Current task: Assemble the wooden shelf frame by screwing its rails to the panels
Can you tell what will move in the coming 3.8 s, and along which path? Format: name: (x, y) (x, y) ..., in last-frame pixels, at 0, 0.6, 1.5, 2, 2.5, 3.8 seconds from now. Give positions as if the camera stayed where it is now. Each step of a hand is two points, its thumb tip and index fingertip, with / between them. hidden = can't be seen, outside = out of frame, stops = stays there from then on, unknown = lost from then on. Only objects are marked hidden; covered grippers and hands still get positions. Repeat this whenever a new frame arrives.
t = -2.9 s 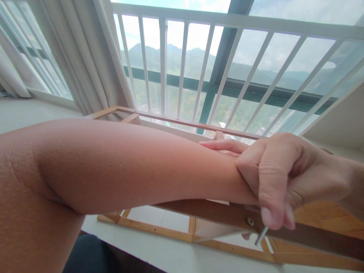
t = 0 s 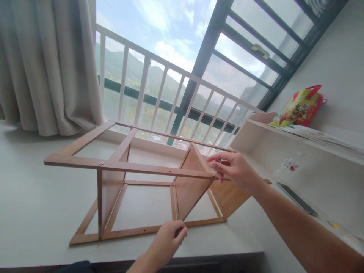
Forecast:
left hand: (186, 230)/(185, 240) (186, 232)/(185, 242) (185, 235)/(183, 245) stops
right hand: (209, 164)/(206, 163) (219, 163)/(214, 166) (220, 173)/(210, 173) (222, 167)/(216, 173) (214, 159)/(218, 167) (216, 164)/(217, 166)

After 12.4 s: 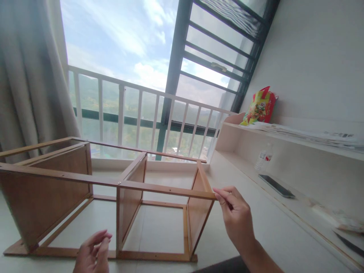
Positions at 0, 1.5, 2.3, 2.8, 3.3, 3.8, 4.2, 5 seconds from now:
left hand: (109, 239)/(105, 233) (113, 239)/(111, 235) (110, 242)/(112, 239) (112, 243)/(115, 240) (113, 243)/(118, 240) (114, 242)/(118, 241) (116, 241)/(119, 239) (118, 243)/(121, 241)
right hand: (218, 194)/(212, 190) (218, 196)/(210, 191) (215, 191)/(212, 190) (217, 196)/(216, 195) (217, 197)/(215, 190) (215, 202)/(216, 189) stops

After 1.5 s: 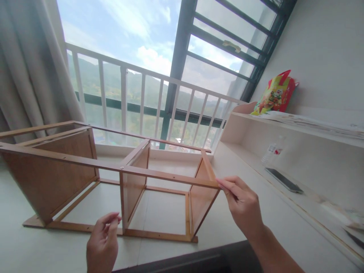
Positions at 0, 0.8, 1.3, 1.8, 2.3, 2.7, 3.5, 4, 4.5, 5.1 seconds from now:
left hand: (116, 219)/(115, 216) (114, 222)/(116, 219) (115, 224)/(119, 221) (116, 224)/(121, 221) (118, 223)/(121, 221) (119, 221)/(123, 220) stops
right hand: (223, 186)/(215, 181) (220, 182)/(216, 181) (222, 187)/(221, 185) (222, 188)/(220, 180) (219, 193)/(221, 180) (220, 193)/(220, 180) (219, 191)/(223, 179) (219, 191)/(221, 180) (220, 192)/(221, 181) (222, 193)/(223, 181)

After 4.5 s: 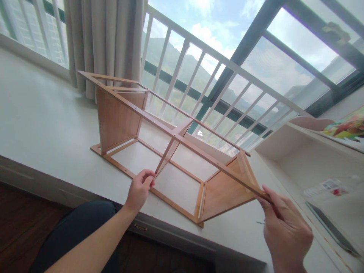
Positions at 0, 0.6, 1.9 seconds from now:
small metal hex key: (260, 223) (266, 228) (266, 229)
right hand: (260, 196)/(263, 186) (262, 198)/(265, 187) (267, 198)/(266, 185)

